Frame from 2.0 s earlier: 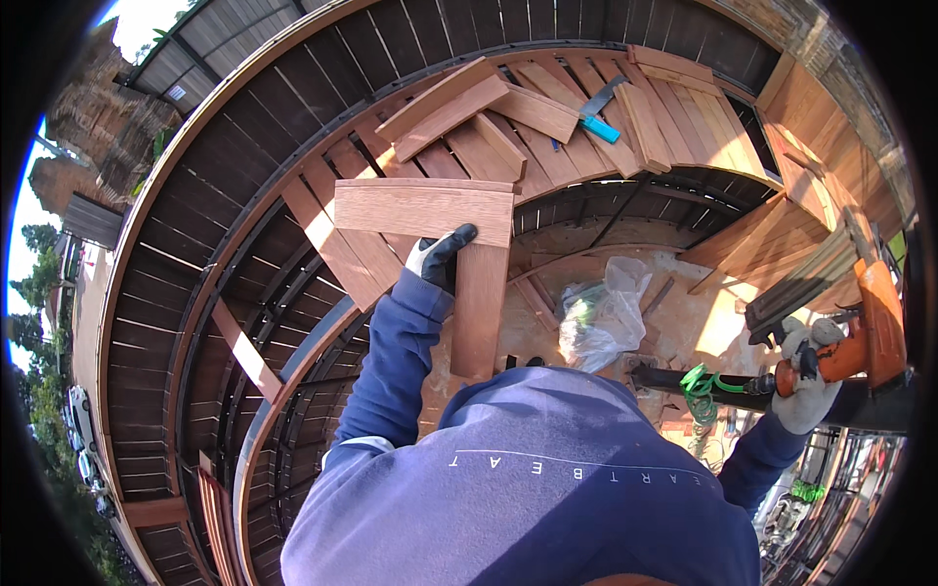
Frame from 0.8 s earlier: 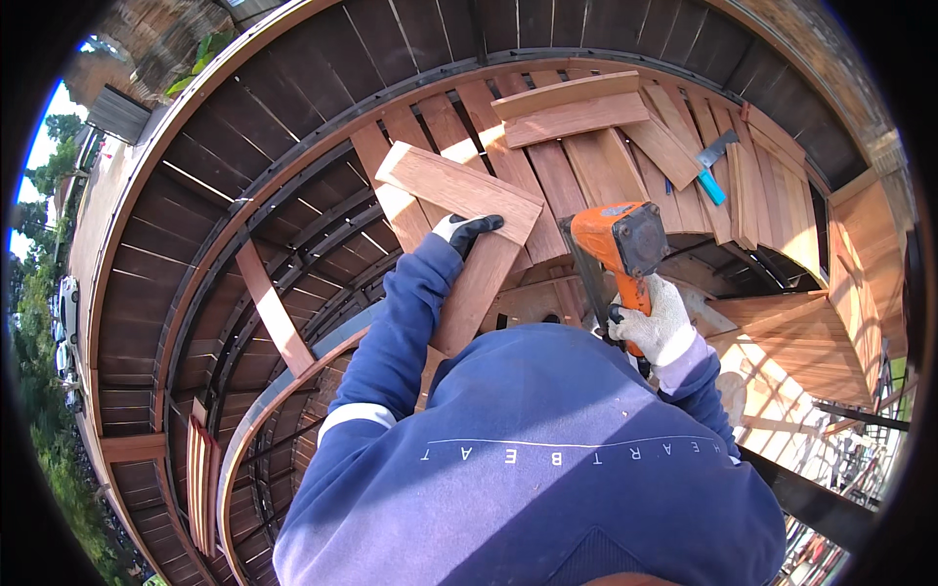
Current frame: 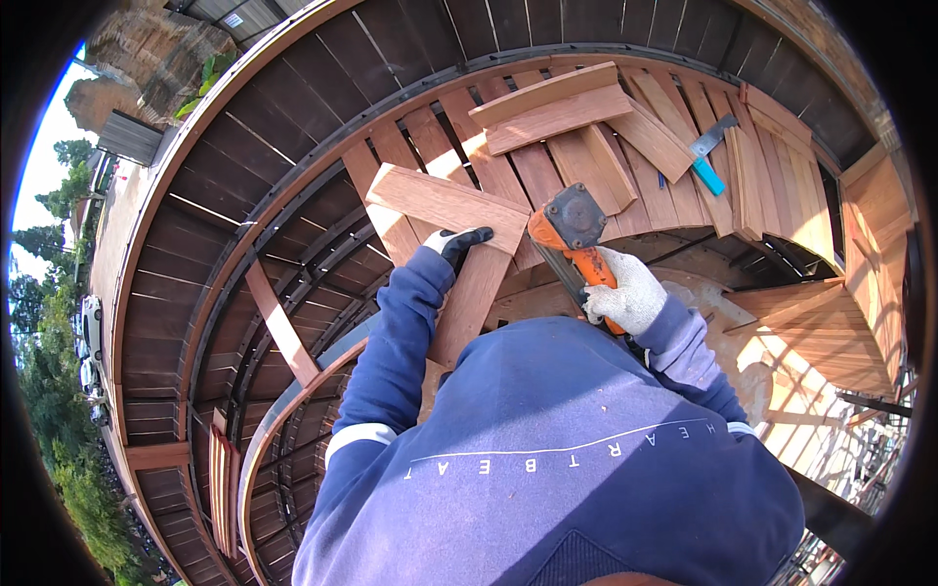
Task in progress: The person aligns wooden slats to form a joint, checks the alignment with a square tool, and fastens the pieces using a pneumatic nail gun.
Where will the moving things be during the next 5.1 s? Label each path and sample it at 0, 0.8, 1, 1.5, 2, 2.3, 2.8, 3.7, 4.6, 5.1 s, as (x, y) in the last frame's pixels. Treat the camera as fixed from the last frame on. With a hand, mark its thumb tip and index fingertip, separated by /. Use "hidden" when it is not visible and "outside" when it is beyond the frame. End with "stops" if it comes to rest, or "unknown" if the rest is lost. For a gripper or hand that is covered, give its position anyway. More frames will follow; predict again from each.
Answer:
L-shaped wooden slat assembly: (462, 227) (463, 226) (464, 226) (465, 224) (467, 220) (471, 219) (470, 217) (473, 214) (447, 212) (349, 225)
orange pneumatic nail gun: (575, 239) (572, 240) (576, 241) (594, 234) (567, 225) (556, 215) (552, 226) (549, 226) (624, 230) (722, 233)
left hand: (486, 231)/(484, 231) (486, 229)/(485, 231) (486, 229)/(484, 231) (487, 231)/(483, 235) (491, 232)/(488, 229) (496, 231)/(492, 229) (502, 234)/(496, 236) (503, 235)/(496, 237) (450, 218)/(458, 207) (338, 240)/(356, 238)
right hand: (590, 295)/(575, 268) (588, 296)/(573, 264) (593, 295)/(580, 266) (602, 290)/(593, 272) (598, 278)/(589, 267) (595, 274)/(579, 254) (593, 283)/(581, 254) (588, 280)/(580, 257) (635, 293)/(626, 252) (715, 261)/(711, 237)

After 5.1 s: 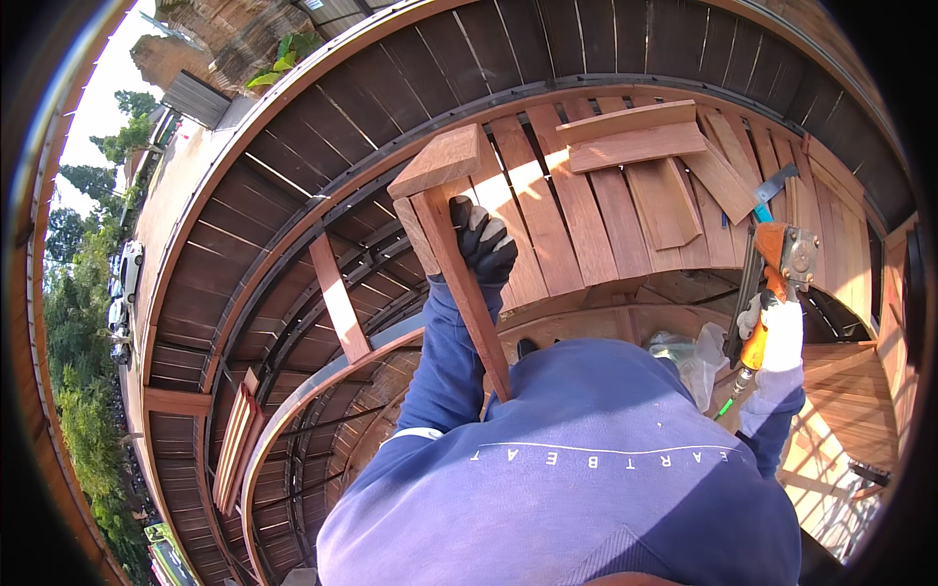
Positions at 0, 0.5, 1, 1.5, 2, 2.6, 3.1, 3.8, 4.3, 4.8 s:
L-shaped wooden slat assembly: (440, 212) (456, 228) (467, 234) (500, 225) (511, 212) (563, 206) (527, 206) (525, 202) (544, 209) (545, 209)
orange pneumatic nail gun: (772, 275) (783, 233) (809, 206) (808, 198) (813, 202) (821, 219) stops
left hand: (426, 225)/(446, 226) (421, 226)/(424, 233) (429, 254)/(461, 231) (460, 252)/(483, 228) (457, 236)/(489, 217) (531, 221)/(548, 185) (507, 214)/(533, 183) (506, 194)/(521, 184) (529, 203)/(540, 202) (524, 230)/(518, 185)
right hand: (763, 301)/(761, 278) (782, 263)/(806, 238) (817, 234)/(825, 213) (812, 222)/(821, 207) (812, 224)/(827, 214) (621, 209)/(596, 165) (578, 209)/(561, 174) (602, 299)/(597, 259) (619, 285)/(603, 270) (624, 260)/(608, 227)

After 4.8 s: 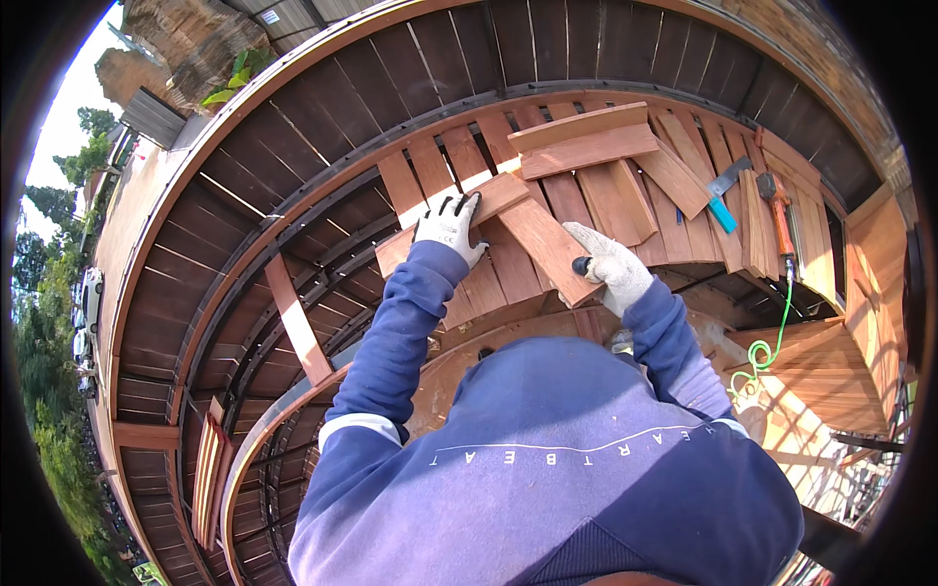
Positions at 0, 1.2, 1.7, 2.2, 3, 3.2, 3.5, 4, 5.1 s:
L-shaped wooden slat assembly: (501, 217) (487, 176) (489, 196) (489, 196) (489, 196) (489, 196) (489, 196) (489, 196) (488, 181)
steel try square with teal handle: (723, 192) (722, 189) (723, 187) (726, 190) (770, 187) (645, 228) (471, 271) (443, 183) (492, 244)
left hand: (481, 239)/(473, 195) (478, 203)/(467, 183) (425, 196)/(421, 180) (443, 241)/(439, 229) (564, 270)/(562, 244) (640, 292)/(627, 225) (536, 268)/(528, 249) (462, 242)/(450, 227) (457, 236)/(460, 219)
right hand: (582, 263)/(565, 231) (720, 226)/(728, 203) (716, 209)/(719, 189) (722, 218)/(723, 197) (798, 250)/(792, 217) (736, 270)/(707, 237) (576, 293)/(556, 261) (568, 272)/(560, 249) (561, 264)/(561, 244)

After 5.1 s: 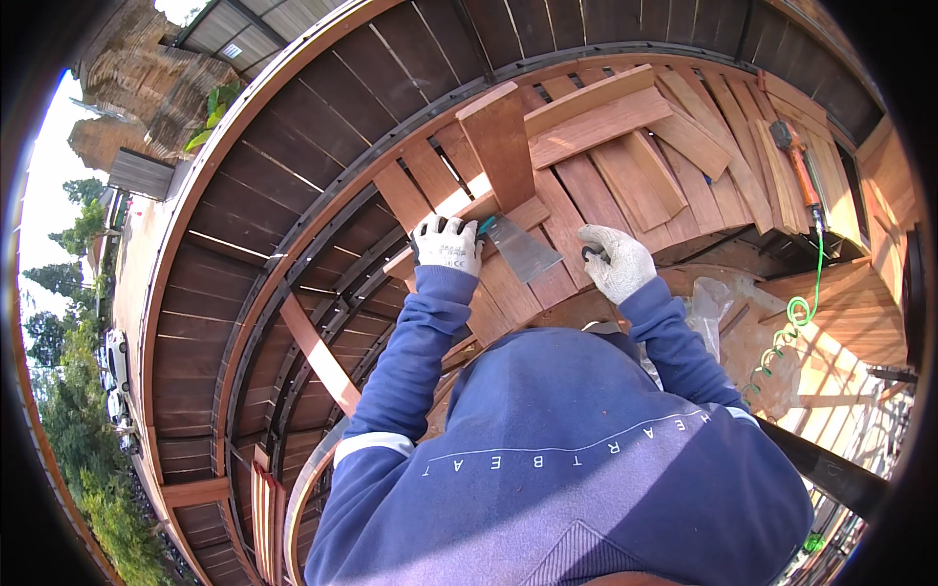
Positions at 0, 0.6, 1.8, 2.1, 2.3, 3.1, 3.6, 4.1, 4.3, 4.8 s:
steel try square with teal handle: (513, 245) (483, 220) (465, 162) (468, 162) (467, 166) (469, 172) (462, 168) stops
left hand: (474, 243)/(473, 225) (474, 237)/(474, 218) (479, 232)/(464, 197) (479, 229)/(466, 195) (478, 229)/(465, 198) (478, 234)/(465, 212) stops
right hand: (591, 255)/(587, 234) (591, 256)/(587, 230) (529, 206)/(528, 165) (532, 204)/(525, 157) (540, 206)/(522, 165) (527, 196)/(517, 168) (529, 197)/(522, 168) (529, 198)/(523, 169) stops

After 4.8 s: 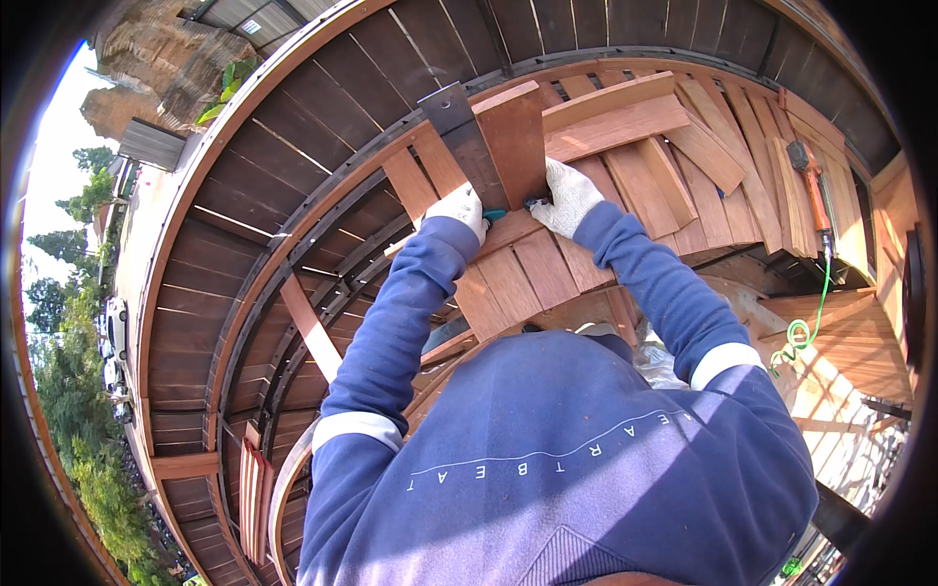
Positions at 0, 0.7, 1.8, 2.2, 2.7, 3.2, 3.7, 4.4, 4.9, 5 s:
L-shaped wooden slat assembly: (516, 176) (518, 178) (494, 188) (490, 193) (491, 192) (521, 182) (535, 181) (515, 213) (507, 221) (506, 221)
orange pneumatic nail gun: (808, 179) (808, 179) (808, 179) (806, 172) (834, 197) (760, 289) (659, 295) (666, 297) (663, 281) (664, 274)
steel try square with teal handle: (471, 158) (476, 156) (446, 177) (435, 184) (441, 180) (483, 156) (505, 146) (472, 167) (458, 172) (457, 174)
left hand: (483, 222)/(472, 202) (484, 222)/(475, 197) (477, 228)/(463, 209) (474, 230)/(458, 220) (474, 231)/(458, 221) (487, 219)/(473, 201) (494, 217)/(484, 196) (480, 227)/(474, 212) (491, 230)/(494, 199) (492, 236)/(495, 201)
right hand: (534, 200)/(532, 163) (537, 202)/(533, 161) (756, 195)/(774, 168) (810, 203)/(818, 191) (827, 229)/(836, 217) (727, 322)/(742, 301) (645, 334)/(657, 307) (661, 333)/(664, 309) (664, 321)/(655, 290) (665, 314)/(658, 287)

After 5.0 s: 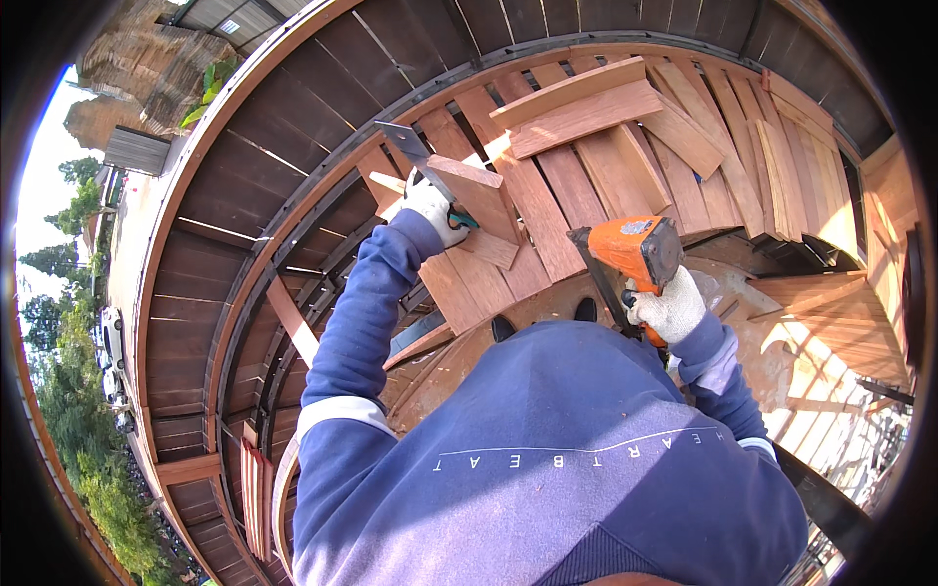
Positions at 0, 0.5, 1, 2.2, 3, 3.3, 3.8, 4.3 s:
L-shaped wooden slat assembly: (478, 215) (478, 221) (453, 255) (498, 249) (512, 237) (515, 229) (495, 219) (489, 213)
orange pneumatic nail gun: (633, 264) (635, 217) (605, 192) (563, 187) (561, 189) (590, 202) (640, 270) (634, 289)
steel try square with teal handle: (427, 171) (419, 182) (368, 227) (473, 235) (491, 186) (488, 176) (455, 169) (443, 171)
left hand: (464, 231)/(466, 196) (467, 235)/(462, 200) (460, 227)/(470, 211) (469, 240)/(479, 212) (472, 238)/(480, 207) (475, 240)/(479, 201) (471, 232)/(481, 193) (473, 236)/(477, 190)
right hand: (636, 304)/(629, 277) (643, 254)/(628, 234) (622, 220)/(605, 220) (595, 209)/(574, 217) (595, 208)/(570, 219) (611, 236)/(594, 223) (644, 302)/(640, 280) (640, 322)/(636, 314)

